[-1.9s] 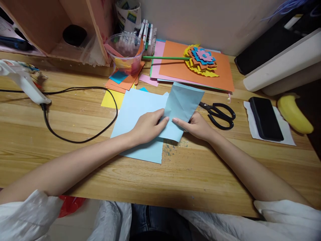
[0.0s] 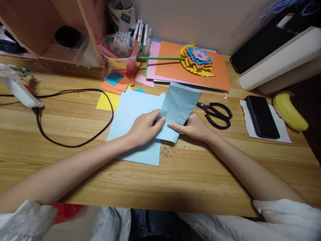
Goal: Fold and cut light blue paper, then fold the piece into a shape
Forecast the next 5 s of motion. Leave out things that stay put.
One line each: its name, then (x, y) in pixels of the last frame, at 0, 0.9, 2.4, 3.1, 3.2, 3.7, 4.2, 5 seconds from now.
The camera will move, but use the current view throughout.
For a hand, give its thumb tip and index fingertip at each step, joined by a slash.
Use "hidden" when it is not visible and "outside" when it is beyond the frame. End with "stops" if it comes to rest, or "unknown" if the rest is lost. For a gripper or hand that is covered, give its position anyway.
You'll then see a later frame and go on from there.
folded light blue paper: (177, 110) (175, 98) (172, 92) (177, 98) stops
left hand: (165, 119)/(160, 125) (164, 112)/(161, 118) (163, 111)/(162, 114) (166, 116)/(161, 121) stops
right hand: (169, 126)/(166, 121) (172, 117)/(175, 124) (170, 121)/(176, 130) stops

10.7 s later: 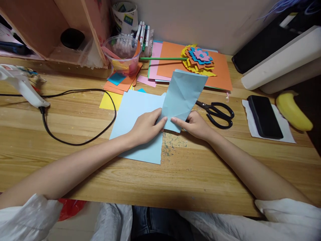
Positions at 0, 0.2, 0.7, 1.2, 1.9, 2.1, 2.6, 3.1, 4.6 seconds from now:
left hand: (167, 118)/(163, 123) (167, 118)/(164, 123) (167, 118)/(163, 123) (167, 118)/(164, 123) (167, 118)/(164, 123) (167, 118)/(163, 123) (167, 118)/(164, 123) (167, 118)/(163, 124) (171, 119)/(170, 120)
right hand: (172, 120)/(174, 127) (172, 120)/(174, 127) (172, 120)/(173, 127) (171, 120)/(173, 127) (171, 120)/(174, 127) (172, 120)/(174, 127) (172, 120)/(175, 127) (172, 120)/(173, 126) (174, 118)/(179, 133)

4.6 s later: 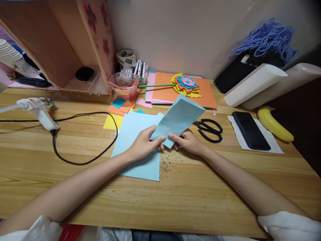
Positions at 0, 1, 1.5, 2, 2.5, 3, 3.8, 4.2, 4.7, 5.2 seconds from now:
folded light blue paper: (178, 120) (169, 123) (174, 125) (173, 121) (170, 122) (170, 123) stops
left hand: (166, 137)/(166, 137) (165, 137)/(162, 140) (168, 140)/(166, 153) (167, 137)/(162, 147) (166, 138)/(162, 145) (166, 139)/(166, 143) (166, 141)/(169, 143) stops
right hand: (169, 136)/(175, 149) (173, 127)/(175, 142) (168, 141)/(171, 150) (171, 131)/(172, 142) (174, 126)/(175, 138) (172, 128)/(172, 140) (169, 132)/(173, 146) stops

